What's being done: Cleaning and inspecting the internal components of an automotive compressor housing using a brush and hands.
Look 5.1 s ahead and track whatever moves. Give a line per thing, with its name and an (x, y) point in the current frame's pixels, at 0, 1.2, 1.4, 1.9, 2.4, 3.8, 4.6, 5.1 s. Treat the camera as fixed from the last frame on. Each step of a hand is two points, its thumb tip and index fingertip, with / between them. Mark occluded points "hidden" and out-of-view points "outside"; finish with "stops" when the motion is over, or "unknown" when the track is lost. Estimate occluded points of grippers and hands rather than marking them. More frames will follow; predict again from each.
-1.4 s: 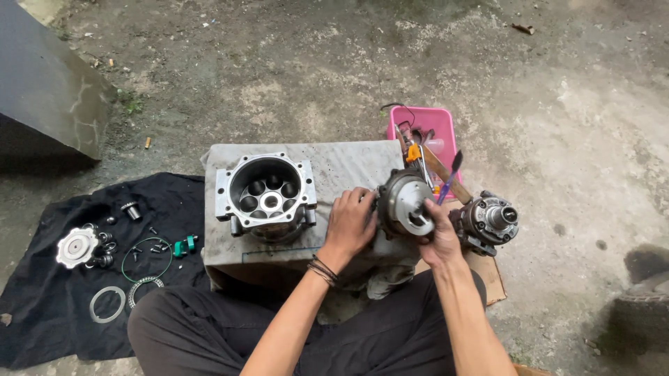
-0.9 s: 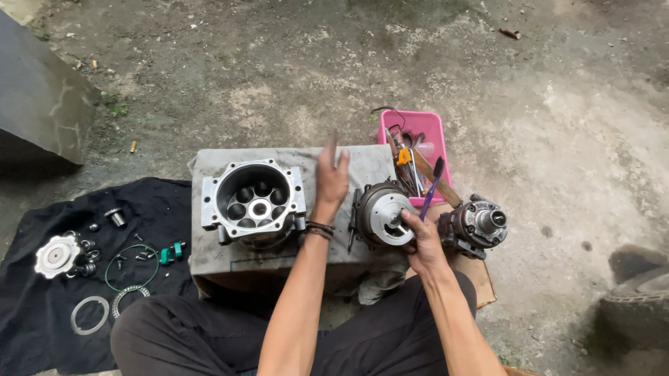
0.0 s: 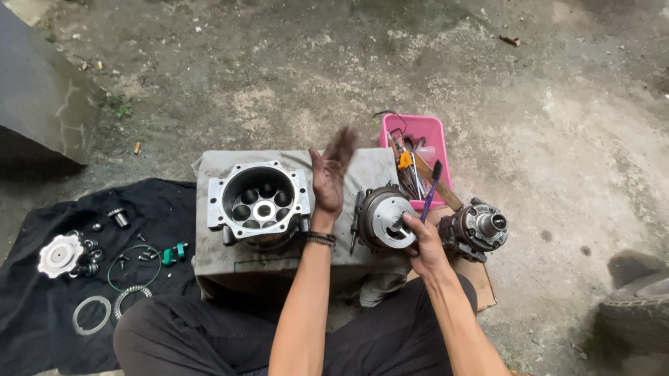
round metal compressor end cover: (388, 217) (385, 215) (386, 217) (384, 224) (379, 231) (378, 231) stops
purple toothbrush: (431, 191) (439, 193) (436, 196) (433, 201) (424, 205) (384, 245) (421, 232) (403, 228)
black-handled screwdriver: (356, 217) (346, 193) (345, 199) stops
left hand: (309, 152)/(343, 124) (338, 224)/(335, 191) (338, 237)/(333, 189) (374, 227)/(362, 213) (367, 235)/(354, 222) (370, 247)/(358, 229) (367, 255)/(355, 228) (363, 254)/(350, 237)
right hand: (406, 215)/(407, 223) (405, 213)/(405, 213) (404, 214)/(403, 215) (398, 222)/(401, 223) (384, 230)/(394, 227) (404, 234)/(410, 222) (413, 230)/(409, 224) (392, 240)/(398, 231)

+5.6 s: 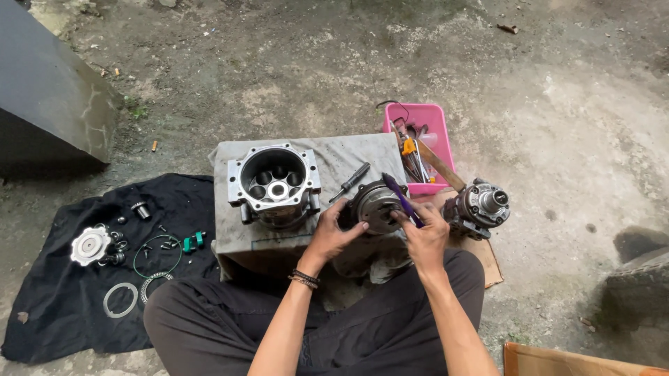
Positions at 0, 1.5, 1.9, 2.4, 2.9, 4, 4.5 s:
purple toothbrush: (403, 201) (404, 198) (409, 197) (397, 191) (388, 191) (398, 183) (409, 181)
left hand: (364, 226)/(355, 210) (360, 215)/(357, 213) (371, 226)/(358, 207) stops
right hand: (391, 213)/(399, 202) (393, 214)/(402, 211) (396, 214)/(405, 209) (411, 196)/(413, 203) (407, 190)/(410, 192) (413, 180)/(420, 172) (424, 181)/(430, 178)

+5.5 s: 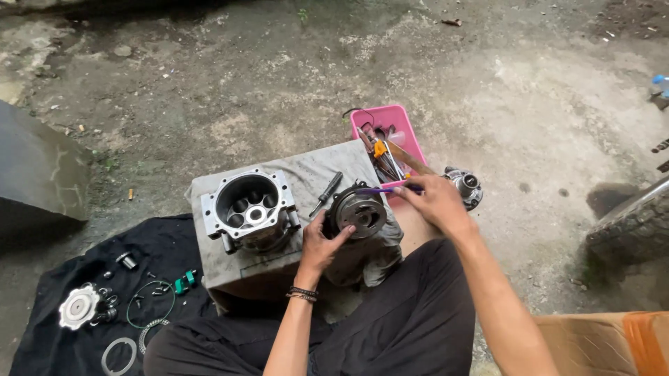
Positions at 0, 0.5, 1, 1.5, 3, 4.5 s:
purple toothbrush: (383, 190) (370, 193) (377, 189) (386, 187) hidden (298, 225)
left hand: (357, 226)/(343, 219) (357, 227)/(342, 217) (355, 225)/(338, 219) (352, 226)/(336, 220) (341, 235)/(339, 224) outside
right hand: (400, 191)/(403, 189) (385, 195)/(388, 194) (390, 189)/(393, 188) (399, 189)/(403, 188) (322, 231)/(317, 209) unknown

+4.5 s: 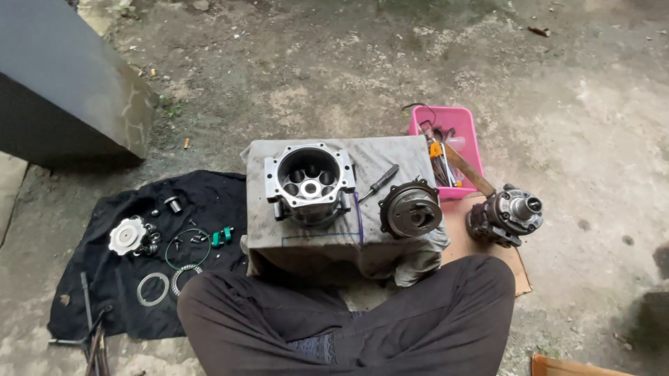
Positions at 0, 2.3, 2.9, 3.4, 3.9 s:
purple toothbrush: (359, 211) (359, 211) (357, 215) (397, 244) (440, 209)
left hand: (249, 358)/outside (292, 293)/(284, 277) (338, 264)/(342, 254) (373, 246)/(370, 227) (410, 227)/(386, 195)

